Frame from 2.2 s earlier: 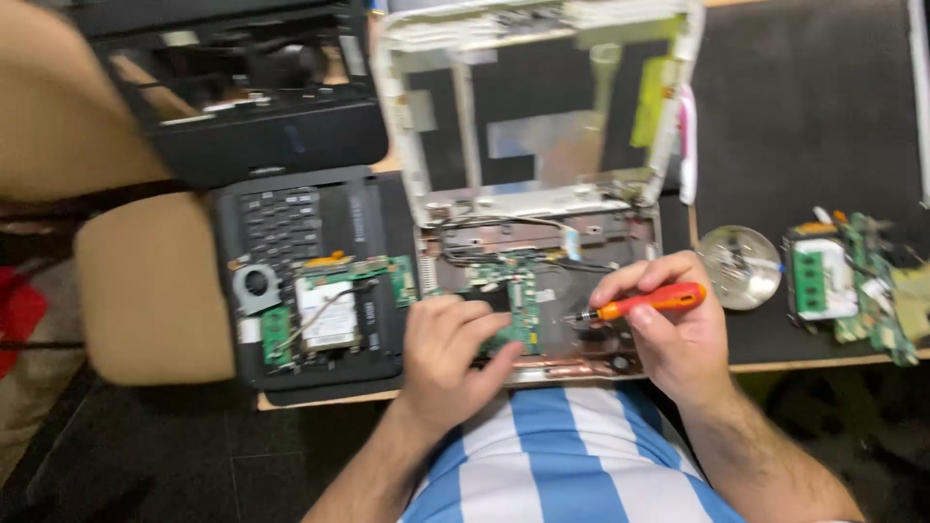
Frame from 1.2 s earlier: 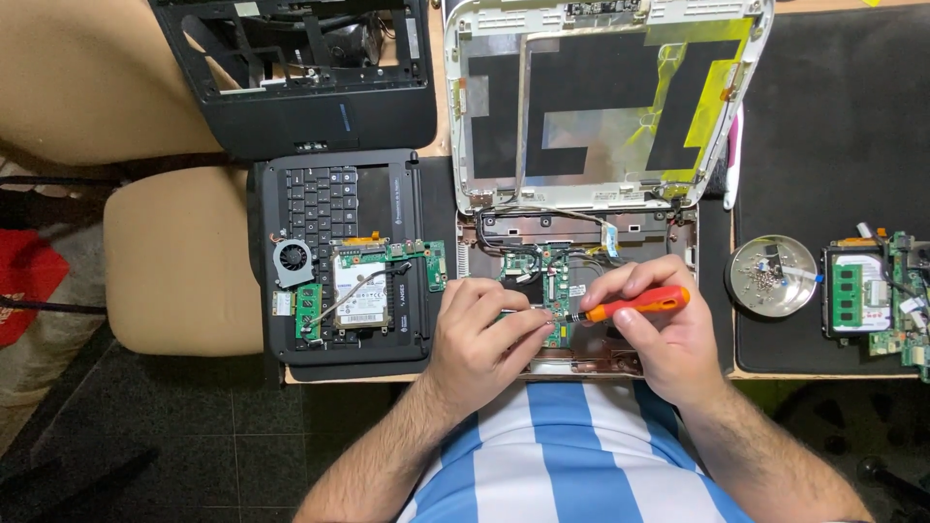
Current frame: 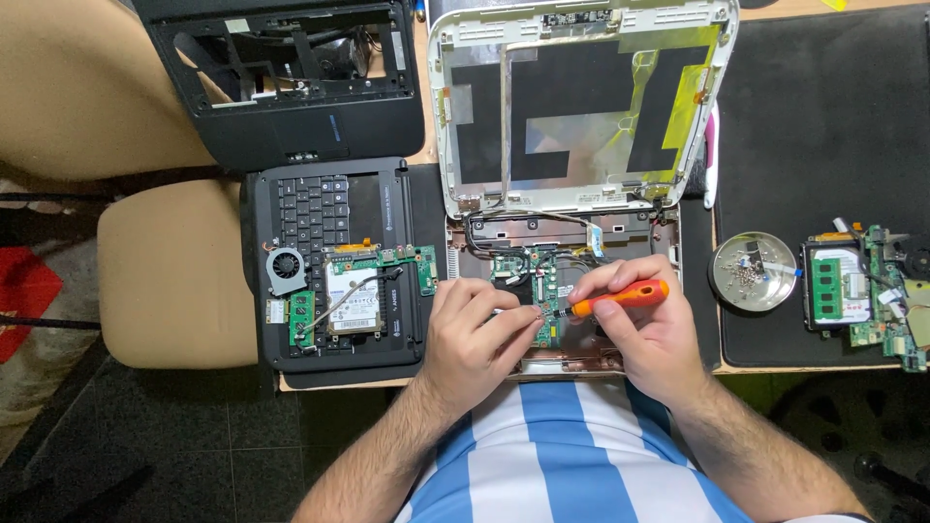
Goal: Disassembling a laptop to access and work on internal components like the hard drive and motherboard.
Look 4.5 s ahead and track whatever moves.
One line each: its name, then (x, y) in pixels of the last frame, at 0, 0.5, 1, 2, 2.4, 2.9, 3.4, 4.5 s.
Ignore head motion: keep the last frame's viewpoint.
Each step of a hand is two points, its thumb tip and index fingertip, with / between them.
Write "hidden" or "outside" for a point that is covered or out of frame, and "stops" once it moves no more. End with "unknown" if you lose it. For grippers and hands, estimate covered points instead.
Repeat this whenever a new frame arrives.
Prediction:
orange and red screwdriver: (612, 301) (599, 300) (547, 254) (522, 250) (525, 248) (528, 245) stops
left hand: (534, 313)/(535, 315) (530, 311)/(530, 312) (532, 337)/(492, 278) (528, 327)/(493, 274) stops
right hand: (600, 302)/(614, 283) (570, 312)/(604, 275) (525, 263)/(547, 222) (509, 255)/(512, 226) (510, 252)/(518, 223) (517, 252)/(527, 218) stops

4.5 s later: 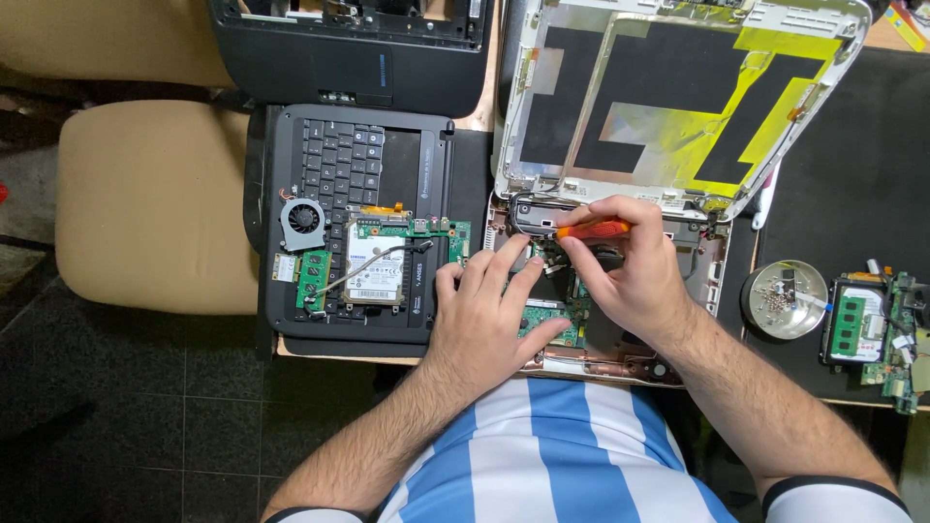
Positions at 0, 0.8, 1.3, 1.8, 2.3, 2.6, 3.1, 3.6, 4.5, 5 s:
right hand: (569, 239)/(597, 203) (563, 242)/(582, 216) (556, 244)/(554, 245) (553, 240)/(551, 236) (552, 251)/(562, 243) (580, 257)/(560, 247) (567, 252)/(561, 245) (560, 246)/(557, 231) (577, 244)/(561, 233) (573, 244)/(567, 237)

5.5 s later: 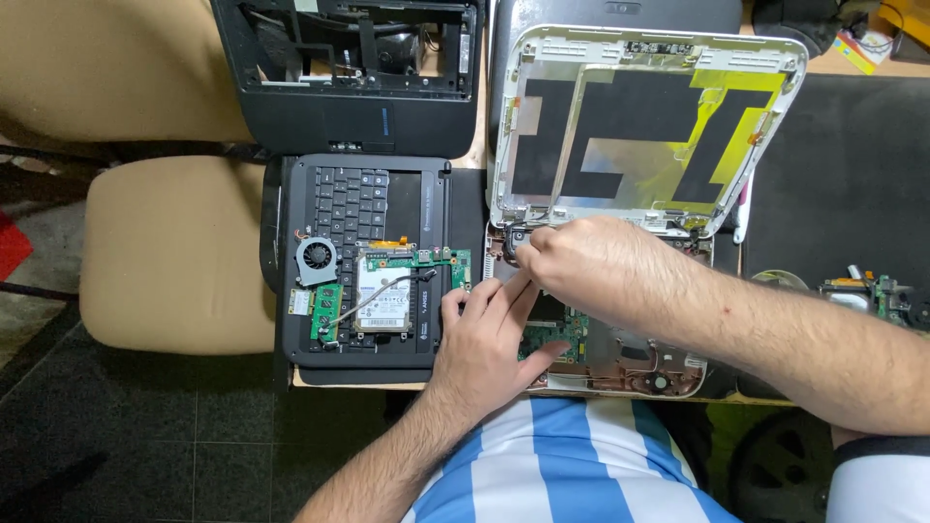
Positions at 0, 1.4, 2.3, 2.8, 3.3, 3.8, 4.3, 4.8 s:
orange and red screwdriver: hidden (739, 401) (787, 360) (867, 363) (839, 349) (813, 341) (809, 334) (903, 355)
left hand: (567, 343)/(536, 283) (551, 329)/(547, 317) stops
right hand: (560, 268)/(552, 263) (736, 405)/(700, 399) (752, 342)/(767, 334) (827, 342)/(851, 356) (815, 340)/(824, 330) (796, 335)/(809, 323) (797, 329)/(810, 318) (885, 340)/(865, 345)

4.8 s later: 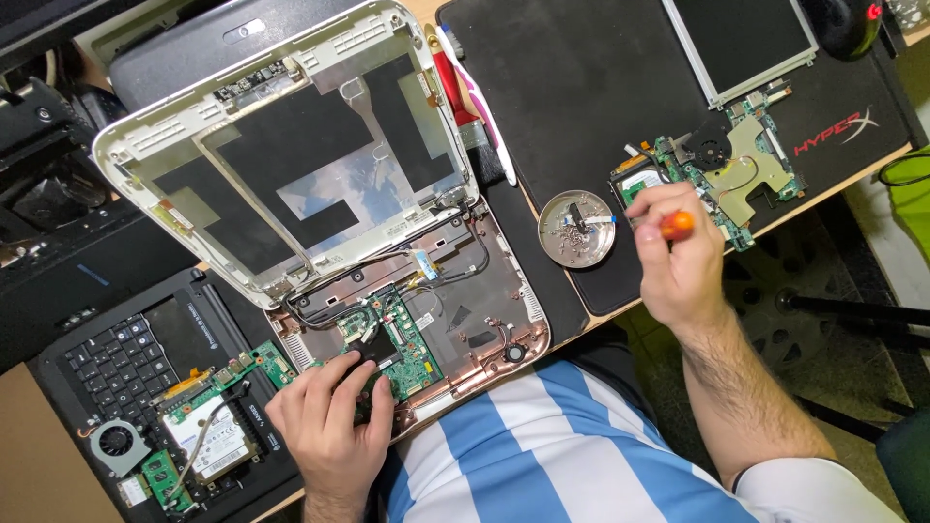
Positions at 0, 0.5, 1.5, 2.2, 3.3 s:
orange and red screwdriver: (673, 227) (644, 212) (654, 209) (538, 289) (491, 325)
left hand: (382, 372)/(372, 367) (381, 371)/(372, 368) (381, 373)/(372, 368) (413, 393)/(396, 382) (423, 372)/(413, 376)
right hand: (651, 223)/(646, 230) (608, 202)/(634, 196) (617, 199)/(643, 192) (532, 290)/(540, 272) (477, 336)/(485, 312)

